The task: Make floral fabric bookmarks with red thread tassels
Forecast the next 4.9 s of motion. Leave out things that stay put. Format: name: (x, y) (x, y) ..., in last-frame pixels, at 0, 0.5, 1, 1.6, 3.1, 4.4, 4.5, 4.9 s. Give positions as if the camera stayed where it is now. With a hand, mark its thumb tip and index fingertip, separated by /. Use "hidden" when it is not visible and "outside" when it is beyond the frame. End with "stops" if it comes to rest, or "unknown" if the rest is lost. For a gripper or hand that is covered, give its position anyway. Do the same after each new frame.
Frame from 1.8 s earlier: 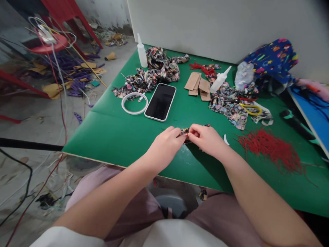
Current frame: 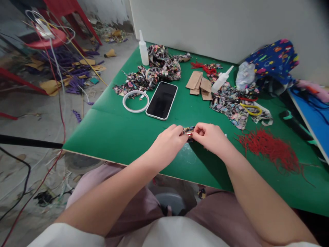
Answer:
floral fabric-covered cardboard bookmark: (192, 132) (192, 131) (200, 132) stops
red thread tassel: hidden hidden hidden (189, 136) (179, 136) (174, 136) (174, 136) (181, 136)
left hand: (183, 139)/(186, 139) (184, 139)/(184, 140) (184, 140)/(187, 138) (185, 138)/(189, 138) (173, 138)/(171, 138) (156, 134)/(155, 133) (158, 133)/(158, 131) (177, 138)/(180, 134)
right hand: (195, 134)/(197, 137) (196, 134)/(198, 137) (200, 138)/(192, 131) (205, 140)/(197, 131) (199, 140)/(189, 133) stops

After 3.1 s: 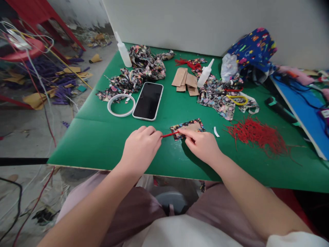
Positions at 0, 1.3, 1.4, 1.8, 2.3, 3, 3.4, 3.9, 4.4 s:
floral fabric-covered cardboard bookmark: (188, 128) (188, 128) (188, 128) (188, 128) (189, 127) (188, 128) (188, 128) (185, 131) (196, 133)
red thread tassel: (169, 135) (163, 136) (164, 136) (170, 134) (171, 133) (172, 132) (173, 133) (164, 137) (179, 139)
white tape roll: (121, 105) (121, 105) (121, 105) (121, 105) (121, 105) (121, 105) (121, 105) (120, 106) (176, 106)
left hand: (161, 137)/(161, 138) (144, 137)/(144, 135) (145, 135)/(146, 132) (165, 137)/(168, 133) (173, 139)/(178, 133) (171, 140)/(177, 133) (166, 140)/(175, 133) (124, 116)/(126, 115) (179, 125)/(179, 122)
right hand: (188, 137)/(179, 130) (187, 136)/(179, 130) (187, 136)/(179, 130) (187, 136)/(179, 130) (186, 136)/(179, 129) (192, 134)/(182, 131) (191, 134)/(184, 132) (190, 131)/(188, 133) (205, 131)/(207, 109)

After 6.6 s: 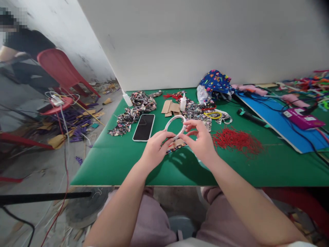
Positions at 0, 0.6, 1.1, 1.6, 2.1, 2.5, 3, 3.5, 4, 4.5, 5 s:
white tape roll: (175, 128) (176, 129) (174, 135) (171, 134) (172, 137) (171, 137) (172, 137) (172, 138) (171, 138) (115, 125) (118, 138)
small piece of white tape: hidden hidden hidden hidden hidden hidden hidden hidden (177, 132) (204, 118) (174, 127)
left hand: (173, 139)/(176, 138) (173, 140)/(176, 139) (177, 140)/(179, 137) (174, 139)/(177, 137) (173, 140)/(177, 139) (174, 141)/(177, 140) (174, 140)/(176, 139) (173, 139)/(174, 139) (173, 137)/(175, 138) (125, 126)/(127, 124) (141, 139)/(141, 135)
right hand: (181, 135)/(184, 125) (191, 128)/(187, 122) (179, 137)/(181, 135) (180, 138)/(174, 133) (178, 140)/(173, 140) (178, 141)/(174, 141) (178, 141)/(174, 139) (180, 136)/(178, 134) (182, 137)/(179, 137) (203, 122)/(204, 112) (180, 148)/(175, 127)

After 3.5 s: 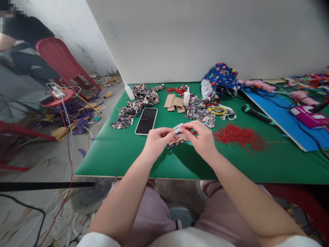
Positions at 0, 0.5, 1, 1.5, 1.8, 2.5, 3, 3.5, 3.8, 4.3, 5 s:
red thread tassel: hidden hidden (159, 146) (159, 146) (169, 143) (170, 143) (169, 144) hidden hidden hidden hidden
white tape roll: (175, 132) (174, 132) (117, 117) (120, 131) stops
small piece of white tape: hidden (181, 126) (210, 111) (177, 121) (177, 125) (179, 138) (171, 144) stops
left hand: (176, 132)/(177, 133) (177, 131)/(178, 132) (128, 119)/(129, 117) (143, 133)/(143, 128) (168, 146)/(168, 143) (167, 145)/(169, 141) (166, 144)/(168, 145) stops
right hand: (183, 129)/(181, 128) (186, 130)/(182, 131) (208, 116)/(210, 105) (182, 143)/(178, 121) (186, 144)/(178, 125) (180, 134)/(180, 137) (171, 140)/(173, 143) (172, 140)/(173, 143) stops

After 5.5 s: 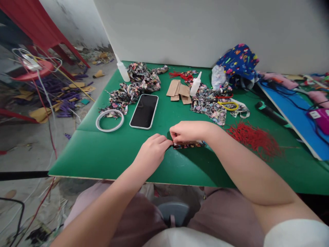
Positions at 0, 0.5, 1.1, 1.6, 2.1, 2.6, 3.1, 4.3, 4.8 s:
floral fabric-covered cardboard bookmark: (188, 144) (188, 144) (188, 145) (186, 145) (186, 145) (186, 142) (188, 140) (194, 136) (196, 135)
small piece of white tape: (175, 143) (175, 144) hidden hidden hidden (175, 144) (174, 140) (184, 133) (185, 132)
left hand: (169, 145)/(172, 146) (169, 145)/(171, 147) (168, 146)/(175, 146) (166, 145)/(175, 145) (166, 145)/(175, 145) (166, 145)/(174, 146) (165, 146)/(176, 144) (186, 125)/(188, 126) (189, 124)/(190, 129)
right hand: (178, 142)/(177, 144) (178, 142)/(177, 145) (179, 143)/(178, 144) (180, 143)/(177, 141) (179, 142)/(176, 137) (174, 141)/(174, 132) (173, 135)/(176, 131) (198, 138)/(195, 133) (200, 137)/(196, 132)

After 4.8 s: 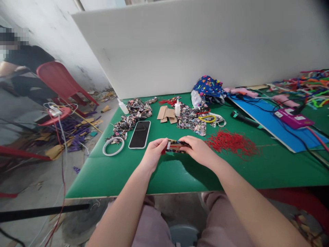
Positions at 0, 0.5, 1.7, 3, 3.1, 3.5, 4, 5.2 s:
floral fabric-covered cardboard bookmark: (177, 146) (179, 149) (176, 129) (174, 127) (173, 127) (174, 129) stops
red thread tassel: (165, 149) (167, 151) (181, 147) (179, 147) (179, 147) (179, 149) stops
small piece of white tape: (169, 145) (170, 149) (180, 142) (179, 143) stops
left hand: (169, 139)/(172, 143) (171, 143)/(175, 144) (178, 142)/(175, 133) (176, 142)/(175, 139) (176, 141)/(175, 139) (177, 144)/(175, 147) stops
right hand: (181, 148)/(178, 144) (183, 150)/(176, 142) (183, 138)/(180, 141) (182, 140)/(183, 147) (182, 140)/(181, 145) (180, 143)/(181, 145) (180, 144)/(183, 147) (179, 147)/(183, 148)

